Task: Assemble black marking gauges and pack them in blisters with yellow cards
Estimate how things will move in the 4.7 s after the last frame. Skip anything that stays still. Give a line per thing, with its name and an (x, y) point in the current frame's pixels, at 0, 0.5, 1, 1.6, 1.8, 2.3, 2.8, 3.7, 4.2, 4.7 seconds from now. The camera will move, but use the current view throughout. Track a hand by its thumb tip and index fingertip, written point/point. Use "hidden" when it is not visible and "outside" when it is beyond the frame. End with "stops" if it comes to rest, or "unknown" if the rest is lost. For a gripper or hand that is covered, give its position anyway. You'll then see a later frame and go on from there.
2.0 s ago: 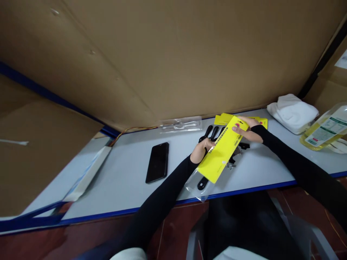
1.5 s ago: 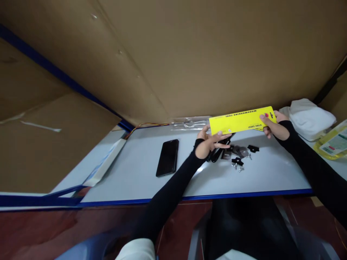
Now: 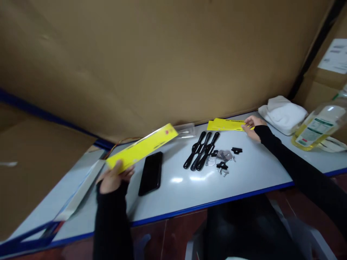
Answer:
black marking gauge body: (208, 151) (208, 151) (209, 150) (211, 147) (210, 145) (212, 155) (217, 158) (219, 144) (221, 147) (218, 146)
small steel blade: (227, 155) (227, 155) (227, 155) (223, 149) (224, 141) (222, 142) (220, 151) (221, 142) (223, 144) (220, 144)
right hand: (237, 126)/(243, 123) (231, 139)/(229, 133) (226, 157)/(222, 151) (224, 147)/(227, 147) (222, 141)/(224, 137) (221, 144)/(222, 138) (220, 152)/(220, 146) (223, 141)/(217, 133) (221, 149)/(216, 141) (219, 143)/(217, 142)

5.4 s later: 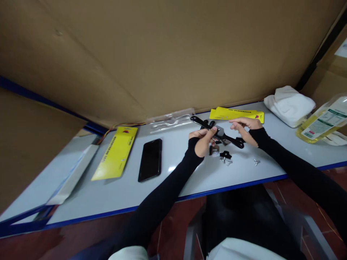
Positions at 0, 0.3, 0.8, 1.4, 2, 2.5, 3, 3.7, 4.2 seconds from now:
black marking gauge body: (218, 133) (200, 125) (218, 137) (228, 146) (228, 144) (223, 141) stops
small steel blade: (220, 131) (200, 122) (221, 135) hidden hidden hidden hidden hidden hidden
black cap plate: hidden (240, 138) (240, 120) (233, 141) (232, 142) (226, 140) (226, 138) stops
left hand: (218, 124)/(213, 136) (201, 117)/(200, 127) (221, 131)/(216, 141) (230, 140)/(225, 150) (229, 137)/(225, 148) (226, 135)/(221, 146) (224, 133)/(220, 143) stops
right hand: (233, 125)/(229, 125) (236, 141)/(234, 135) (235, 125)/(235, 123) (232, 140)/(223, 131) (228, 140)/(225, 141) (226, 138)/(220, 137) (226, 136)/(221, 135) (224, 137)/(227, 138) (223, 136)/(228, 139)

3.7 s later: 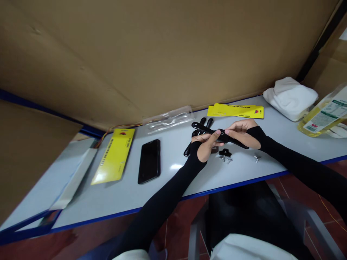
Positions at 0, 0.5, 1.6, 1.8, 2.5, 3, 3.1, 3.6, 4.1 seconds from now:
black marking gauge body: (221, 136) (221, 136) (205, 127) (205, 127) (210, 130) (218, 136) stops
black cap plate: (223, 135) (222, 136) (207, 125) (207, 125) (212, 129) hidden hidden hidden hidden
small silver thumb screw: (223, 158) (223, 158) (221, 159) (221, 159) (221, 138) hidden hidden hidden hidden
left hand: (221, 130)/(217, 140) (223, 130)/(219, 139) (205, 119)/(205, 127) (206, 120)/(206, 127) (211, 123)/(211, 132) (223, 131)/(220, 141) (222, 131)/(221, 140) (223, 132)/(221, 136) (224, 131)/(221, 139)
right hand: (222, 135)/(226, 135) (221, 134)/(227, 136) (221, 164)/(219, 160) (222, 162)/(220, 161) (220, 143)/(222, 141) (219, 133)/(225, 136) (219, 133)/(224, 135) (218, 135)/(223, 137) (224, 132)/(233, 142)

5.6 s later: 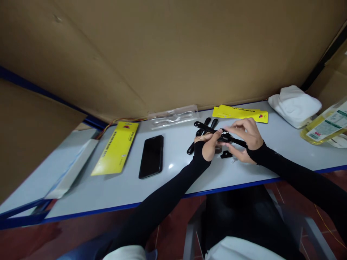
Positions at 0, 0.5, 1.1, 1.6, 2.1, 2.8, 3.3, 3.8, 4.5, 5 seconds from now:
black marking gauge body: (223, 136) (223, 135) (223, 136) (223, 136) (224, 136) (222, 136) (223, 136) (222, 136) (228, 141) (228, 144)
left hand: (223, 129)/(221, 137) (223, 129)/(222, 137) (223, 129)/(222, 138) (223, 129)/(222, 136) (223, 128)/(222, 136) (222, 128)/(221, 135) (222, 128)/(222, 136) (222, 128)/(222, 136) (228, 132)/(231, 146) (229, 130)/(230, 146)
right hand: (229, 143)/(233, 142) (229, 144)/(232, 140) (228, 144)/(232, 141) (227, 145)/(235, 145) (227, 144)/(230, 138) (227, 145)/(232, 145) (229, 143)/(233, 140) (228, 142)/(226, 134) (233, 151)/(231, 139) (227, 143)/(230, 137)

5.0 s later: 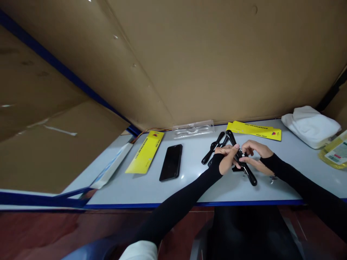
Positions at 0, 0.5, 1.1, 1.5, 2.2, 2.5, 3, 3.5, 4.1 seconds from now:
black marking gauge body: (240, 157) (253, 149) (252, 144) (251, 141) (236, 152) (234, 153) (235, 165) (231, 164) (225, 168)
clear plastic blister: (194, 129) (195, 128) (202, 117) (210, 126) (235, 153) (237, 155) (233, 170) (229, 169) (222, 172)
yellow backing card: (255, 130) (255, 130) (255, 130) (255, 130) (255, 130) (255, 130) (248, 130) (256, 128) (269, 125)
left hand: (241, 145)/(242, 160) (197, 128)/(196, 123) (195, 120)/(190, 121) unknown
right hand: (239, 157)/(242, 151) (247, 143)/(247, 141) (247, 142)/(248, 136) (247, 144)/(247, 133) (243, 155)/(237, 149) (254, 139)/(253, 139) (255, 136)/(254, 130) unknown

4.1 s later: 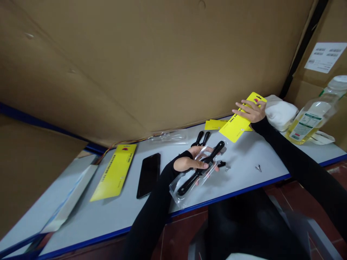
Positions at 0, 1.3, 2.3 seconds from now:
yellow backing card: (242, 117) (227, 142) (231, 141)
left hand: (210, 165)/(215, 155) (199, 135)/(210, 136) (211, 166)/(226, 153)
right hand: (241, 109)/(235, 108) (234, 123)/(236, 113) (237, 129)/(236, 120)

